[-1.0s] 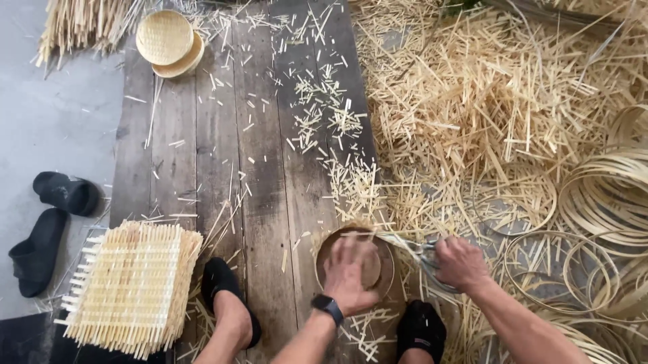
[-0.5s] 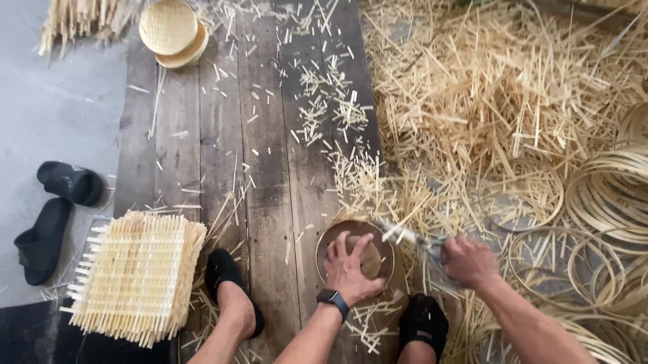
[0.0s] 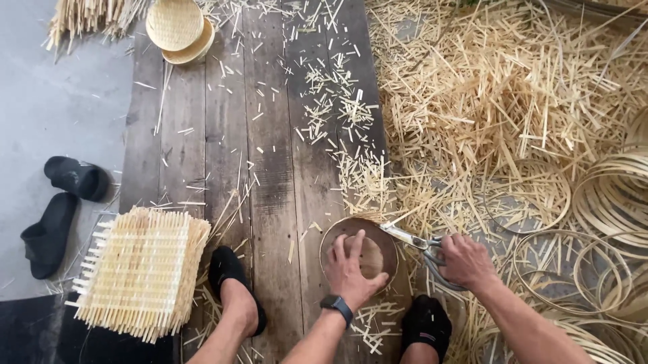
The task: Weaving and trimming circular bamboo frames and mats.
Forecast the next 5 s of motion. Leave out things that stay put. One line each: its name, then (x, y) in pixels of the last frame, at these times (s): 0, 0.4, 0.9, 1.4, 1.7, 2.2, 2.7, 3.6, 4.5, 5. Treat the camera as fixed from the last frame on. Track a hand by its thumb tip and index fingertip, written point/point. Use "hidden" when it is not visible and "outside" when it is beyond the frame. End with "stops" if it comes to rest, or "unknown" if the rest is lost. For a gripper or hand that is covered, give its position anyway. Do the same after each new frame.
metal scissors: (425, 247) (424, 248) (428, 249) (443, 235) (448, 239) stops
round wooden mold: (359, 258) (361, 260) (359, 267) (356, 265) (373, 278) (372, 281) (372, 275) (384, 270) (365, 262) (358, 259)
round woven bamboo dish: (359, 257) (361, 259) (360, 267) (358, 265) (376, 277) (374, 280) (374, 274) (374, 256) (287, 135) (243, 5)
left hand: (383, 277)/(360, 231) (372, 291)/(375, 243) (362, 304)/(380, 256) (353, 234)/(343, 219) (381, 236)/(372, 232) (362, 232)/(357, 233) (337, 268)/(332, 269) (369, 285)/(356, 259) (296, 227)/(285, 208) (296, 237)/(291, 232)
right hand: (437, 254)/(449, 247) (442, 252)/(454, 251) (433, 258)/(452, 258) (451, 254)/(470, 238) (404, 261)/(404, 261) (403, 266)/(410, 271) (408, 279)/(409, 285) (374, 284)/(394, 251) unknown

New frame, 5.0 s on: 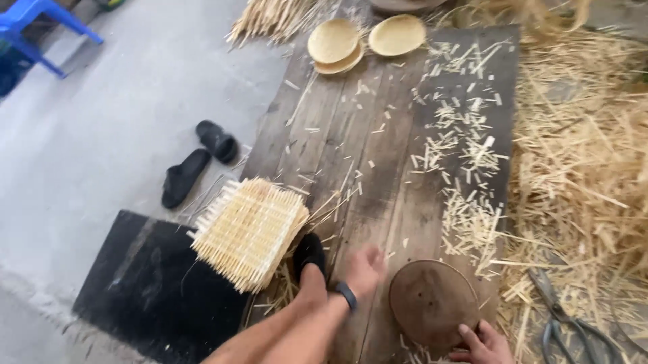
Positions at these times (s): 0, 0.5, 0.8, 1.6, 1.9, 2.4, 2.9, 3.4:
square woven bamboo mat: (248, 233) (257, 234) (432, 282) (444, 298) (439, 295) stops
thin bamboo hoop: outside outside outside outside outside outside outside (524, 327)
left hand: (382, 257)/(378, 251) (244, 191)/(244, 188) (419, 326)/(435, 309) (388, 284)/(376, 268) (361, 265)/(339, 249) outside/(562, 353) (484, 308)/(496, 317) (474, 265)/(475, 322)
right hand: (465, 324)/(459, 320) (472, 325)/(474, 322) (499, 307)/(474, 303) (553, 321)/(564, 320) outside/(632, 362) outside/(644, 337) (523, 329)/(526, 316) (485, 329)/(481, 311)

